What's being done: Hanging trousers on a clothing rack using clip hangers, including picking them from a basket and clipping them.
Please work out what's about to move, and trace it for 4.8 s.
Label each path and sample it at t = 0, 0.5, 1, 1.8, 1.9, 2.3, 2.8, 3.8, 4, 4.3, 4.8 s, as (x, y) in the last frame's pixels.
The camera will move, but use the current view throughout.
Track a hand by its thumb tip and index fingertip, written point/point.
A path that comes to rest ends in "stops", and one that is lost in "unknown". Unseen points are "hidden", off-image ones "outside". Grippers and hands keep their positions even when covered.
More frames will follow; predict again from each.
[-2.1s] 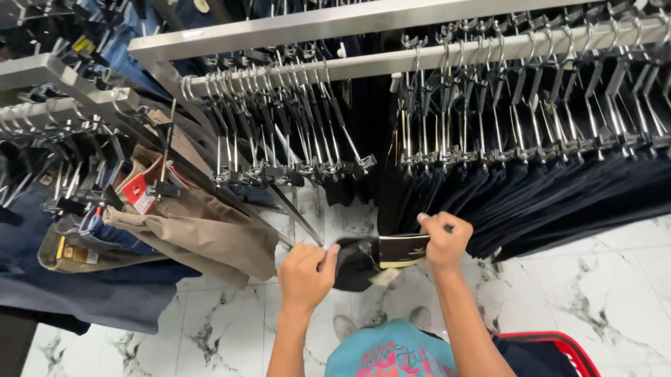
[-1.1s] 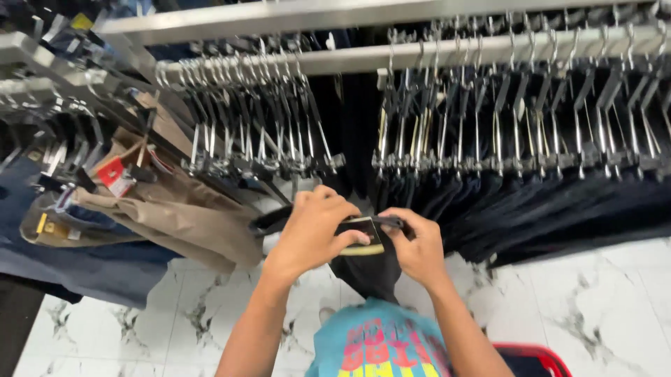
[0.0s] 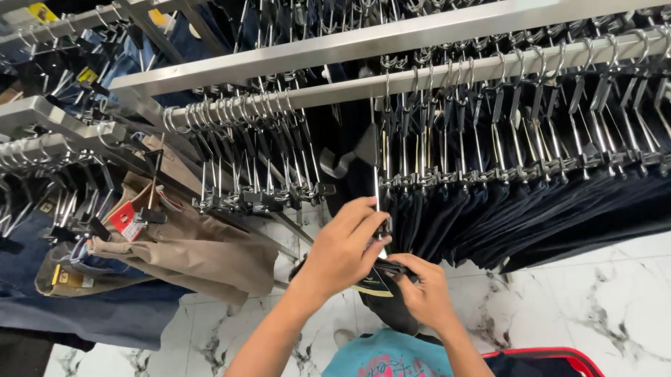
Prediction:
black trousers with label: (382, 291) (379, 301) (363, 300) (360, 296) (362, 297) (368, 301) (372, 304) (376, 281) (381, 276) (386, 281) (357, 284)
metal and black clip hanger: (376, 183) (356, 255) (353, 257) (339, 262) (339, 265) (338, 267) (344, 268) (361, 241) (366, 238) (398, 249) (396, 268)
left hand: (382, 237)/(383, 215) (372, 271)/(361, 254) (361, 261)/(353, 231) (343, 263)/(338, 251) (344, 264)/(340, 253) (355, 268)/(351, 258) (359, 269)/(355, 257) (286, 269)/(278, 241) (340, 284)/(329, 242) (327, 276)/(331, 261) (342, 261)/(349, 255)
right hand: (393, 275)/(388, 261) (396, 294)/(387, 282) (381, 284)/(372, 278) (382, 277)/(373, 271) (382, 275)/(373, 269) (385, 274)/(370, 247) (381, 285)/(363, 234) (427, 258)/(431, 242) (438, 253)/(443, 239) (485, 262)/(486, 255) (469, 269)/(467, 243)

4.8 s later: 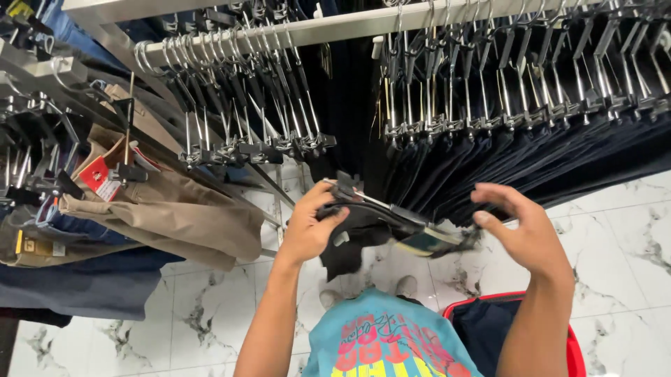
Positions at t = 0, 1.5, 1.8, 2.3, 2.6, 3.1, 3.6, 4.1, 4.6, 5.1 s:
black trousers with label: (369, 228) (345, 254) (336, 245) (321, 246) (314, 250) (310, 252) (307, 257) (315, 249) (319, 246) (314, 256)
metal and black clip hanger: (404, 215) (393, 223) (390, 223) (371, 220) (367, 226) (362, 224) (362, 224) (357, 218) (353, 217) (346, 219)
left hand: (353, 206)/(360, 199) (319, 219)/(322, 206) (324, 215)/(321, 205) (307, 217)/(308, 211) (300, 222)/(297, 217) (297, 224)/(291, 218) (296, 222)/(289, 216) (300, 219)/(301, 202) (310, 221)/(301, 210) (312, 228)/(294, 206)
right hand: (475, 214)/(473, 188) (337, 219)/(334, 172) (340, 219)/(343, 190) (332, 223)/(329, 198) (322, 224)/(319, 201) (312, 222)/(308, 205) (307, 229)/(306, 207) (326, 216)/(312, 185) (321, 213)/(319, 195) (311, 212)/(312, 202)

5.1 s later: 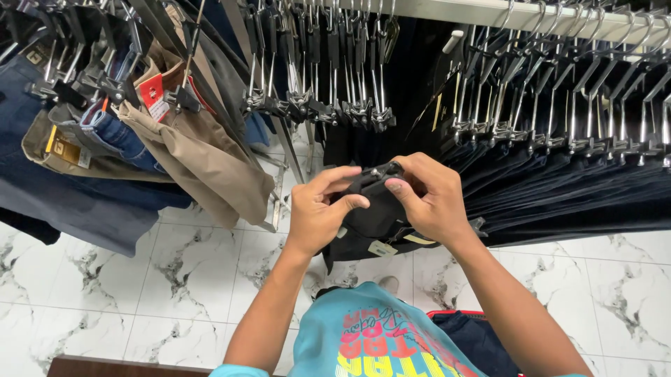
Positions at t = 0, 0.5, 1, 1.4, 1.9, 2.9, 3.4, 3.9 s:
black trousers with label: (372, 222) (373, 224) (365, 219) (367, 229) (389, 235) (399, 238) (396, 229) (414, 230)
metal and black clip hanger: (414, 194) (413, 204) (398, 204) (400, 211) (391, 214) (371, 202) (368, 192) (385, 195)
left hand: (374, 196)/(361, 171) (366, 195)/(356, 166) (347, 191)/(349, 177) (332, 209)/(331, 190) (393, 208)/(399, 188) (376, 163)/(377, 163) (399, 141)/(383, 159) (417, 147)/(391, 150)
right hand: (386, 178)/(384, 169) (374, 194)/(374, 167) (417, 202)/(415, 219) (410, 223)/(412, 214) (388, 233)/(389, 220) (414, 263)/(418, 216) (418, 239)/(431, 226) (431, 252)/(430, 220)

